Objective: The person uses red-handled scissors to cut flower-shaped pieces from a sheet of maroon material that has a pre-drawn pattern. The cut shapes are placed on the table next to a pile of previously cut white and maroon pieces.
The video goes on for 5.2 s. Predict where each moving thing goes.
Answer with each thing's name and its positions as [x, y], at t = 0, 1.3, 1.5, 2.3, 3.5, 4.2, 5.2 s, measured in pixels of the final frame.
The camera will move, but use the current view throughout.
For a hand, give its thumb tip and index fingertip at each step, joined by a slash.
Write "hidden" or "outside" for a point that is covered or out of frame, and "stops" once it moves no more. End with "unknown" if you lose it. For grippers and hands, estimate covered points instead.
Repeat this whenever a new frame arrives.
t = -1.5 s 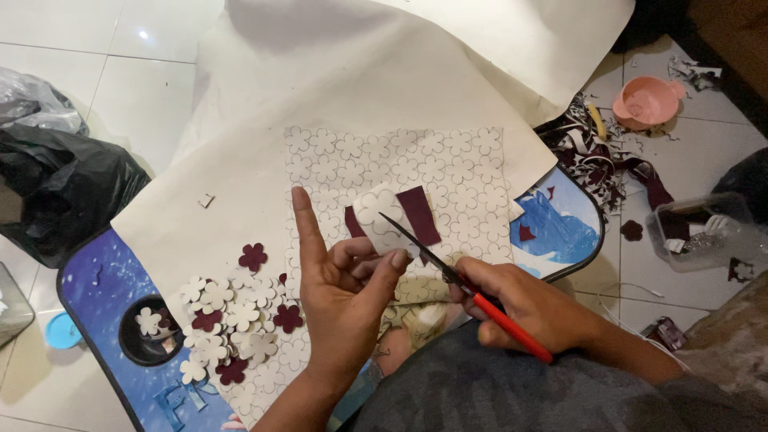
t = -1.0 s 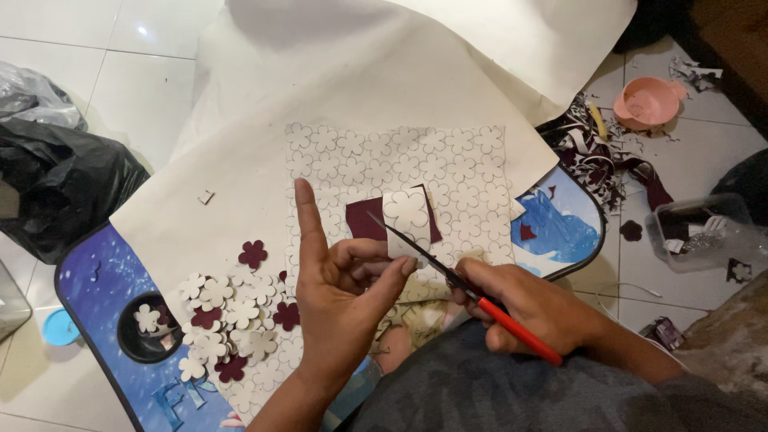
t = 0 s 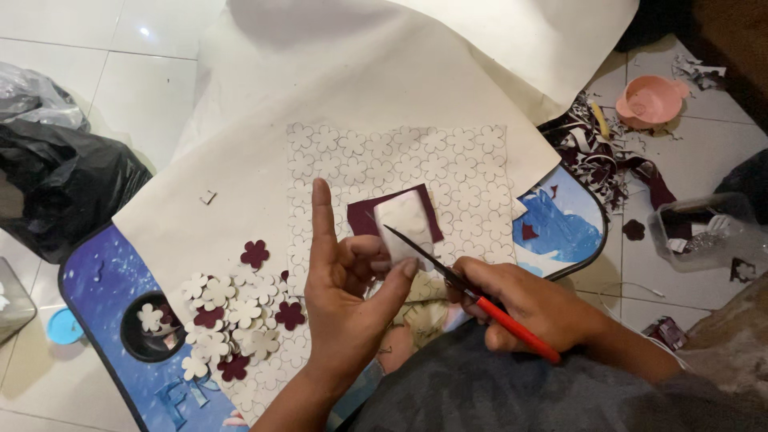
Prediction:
small flower-patterned piece of material: [403, 228] [392, 263] [400, 267] [393, 242] [416, 229] [431, 233] [419, 231]
left hand: [406, 269]/[317, 187] [417, 267]/[344, 192] [426, 271]/[348, 188] [400, 263]/[314, 187] [410, 269]/[328, 194] [394, 256]/[303, 181] [426, 271]/[357, 194]
right hand: [493, 336]/[459, 300] [493, 333]/[455, 297] [492, 337]/[452, 286] [497, 335]/[468, 304] [495, 331]/[467, 302] [500, 336]/[479, 308] [492, 328]/[461, 301]

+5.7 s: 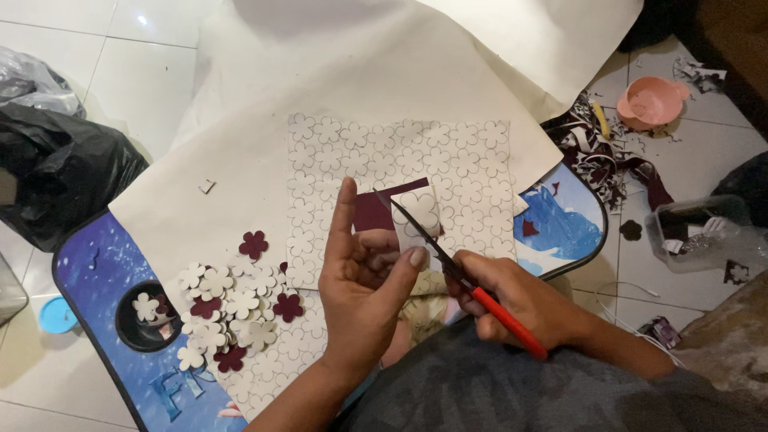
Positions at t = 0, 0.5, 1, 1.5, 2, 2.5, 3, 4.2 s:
small flower-patterned piece of material: [415, 223] [433, 237] [438, 238] [437, 249] [438, 239] [446, 246] [435, 253] [436, 235]
left hand: [417, 255]/[347, 183] [424, 270]/[354, 186] [411, 263]/[340, 180] [391, 250]/[315, 176] [416, 263]/[339, 185] [412, 262]/[334, 183] [395, 255]/[317, 177] [410, 259]/[334, 181]
right hand: [485, 324]/[460, 297] [499, 329]/[451, 285] [497, 330]/[467, 296] [502, 331]/[465, 299] [494, 325]/[456, 292] [494, 329]/[466, 298] [497, 330]/[467, 300] [493, 320]/[462, 297]

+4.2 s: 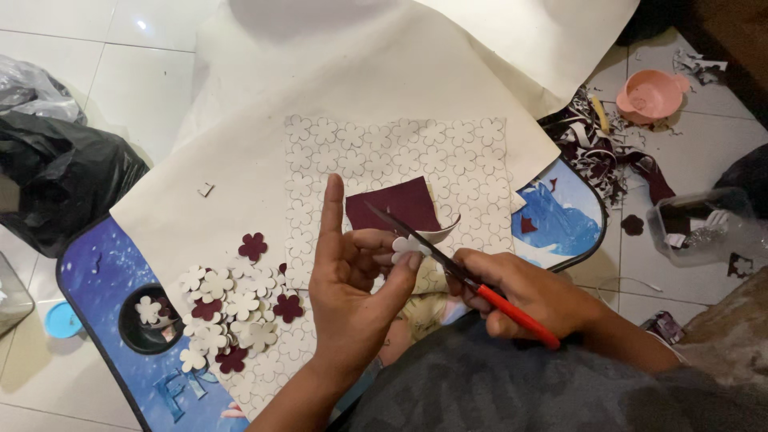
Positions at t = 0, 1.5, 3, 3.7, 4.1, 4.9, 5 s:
red-handled scissors: [470, 283] [465, 282] [472, 285] [473, 283] [482, 263] [500, 229] [502, 205]
small flower-patterned piece of material: [434, 234] [434, 222] [432, 232] [414, 239] [423, 234] [438, 213] [426, 208]
white cut-out flower: [409, 250] [416, 249] [409, 257] [400, 257] [296, 251] [283, 250] [283, 250]
left hand: [409, 259]/[331, 182] [421, 256]/[368, 190] [408, 260]/[349, 184] [399, 262]/[338, 171] [320, 258]/[292, 194] [438, 232]/[437, 213] [412, 213]/[414, 202]
right hand: [492, 319]/[462, 295] [485, 325]/[459, 294] [499, 328]/[474, 301] [496, 333]/[484, 300] [503, 312]/[491, 287] [550, 260]/[495, 264] [566, 212]/[488, 251]

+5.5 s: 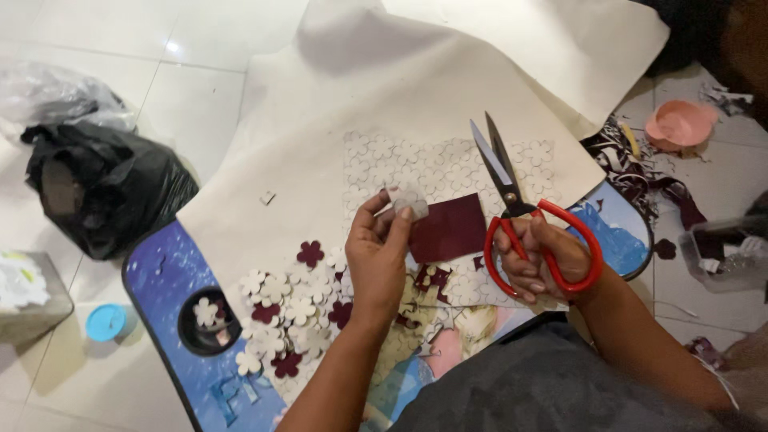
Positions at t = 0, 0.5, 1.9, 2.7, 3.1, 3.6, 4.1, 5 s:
red-handled scissors: [518, 209] [496, 242] [498, 300] [501, 304] [507, 308] [515, 315] [509, 318] [504, 310]
small flower-patterned piece of material: [408, 202] [412, 214] [446, 255] [448, 259] [448, 257] [460, 266] [449, 257] [465, 259]
left hand: [404, 215]/[394, 197] [410, 226]/[389, 197] [439, 268]/[427, 244] [438, 268]/[423, 242] [436, 269]/[420, 232] [452, 282]/[433, 238] [440, 277]/[416, 241] [465, 284]/[439, 252]
right hand: [541, 212]/[508, 251] [525, 265]/[480, 272] [518, 352]/[476, 295] [525, 356]/[487, 313] [534, 360]/[494, 316] [544, 369]/[490, 311] [541, 375]/[501, 323] [535, 356]/[476, 296]

